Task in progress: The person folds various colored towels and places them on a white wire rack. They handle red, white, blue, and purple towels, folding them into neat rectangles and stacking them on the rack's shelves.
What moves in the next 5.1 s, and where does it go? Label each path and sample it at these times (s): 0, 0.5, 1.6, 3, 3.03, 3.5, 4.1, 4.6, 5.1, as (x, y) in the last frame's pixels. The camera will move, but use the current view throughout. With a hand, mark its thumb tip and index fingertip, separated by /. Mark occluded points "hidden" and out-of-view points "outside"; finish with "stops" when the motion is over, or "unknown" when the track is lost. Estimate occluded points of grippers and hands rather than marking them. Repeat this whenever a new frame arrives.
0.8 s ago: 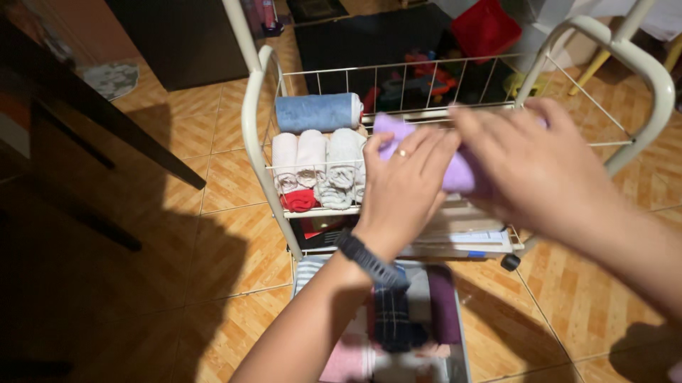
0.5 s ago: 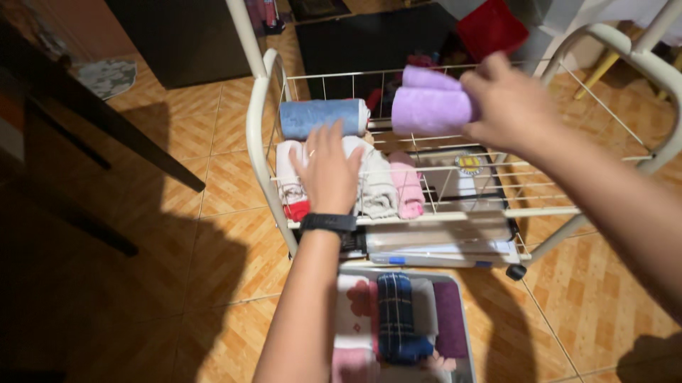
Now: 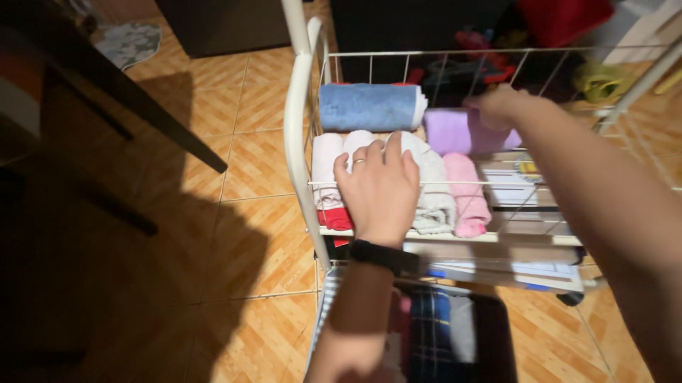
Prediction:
dark purple rolled towel: (490, 332) (490, 332) (492, 345) (473, 358) (473, 350) (469, 144) (459, 178) (466, 174) (466, 174)
left hand: (407, 153)/(394, 132) (405, 152)/(396, 134) (416, 283)/(422, 254) (434, 339)/(441, 303) (437, 337)/(441, 299) (403, 314)/(367, 261) (405, 304)/(371, 252) (416, 308)/(386, 257) (423, 341)/(411, 307)
right hand: (482, 119)/(466, 106) (481, 125)/(469, 113) (480, 328)/(494, 294) (481, 379)/(466, 326) (484, 367)/(466, 320) (493, 143)/(488, 119) (456, 146)/(465, 157) (470, 146)/(474, 139) (460, 326)/(463, 301)

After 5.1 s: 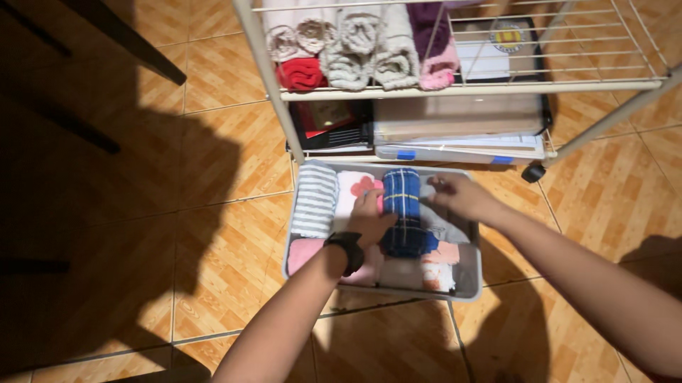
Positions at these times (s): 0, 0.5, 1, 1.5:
plain gray rolled towel: (433, 213) (429, 208) (445, 177) (447, 204)
left hand: (395, 217)/(383, 189) (412, 215)/(394, 186) (440, 209)/(410, 153) (440, 210)/(435, 167)
right hand: (428, 199)/(431, 179) (419, 205)/(436, 169) (440, 203)/(454, 152) (456, 223)/(467, 202)

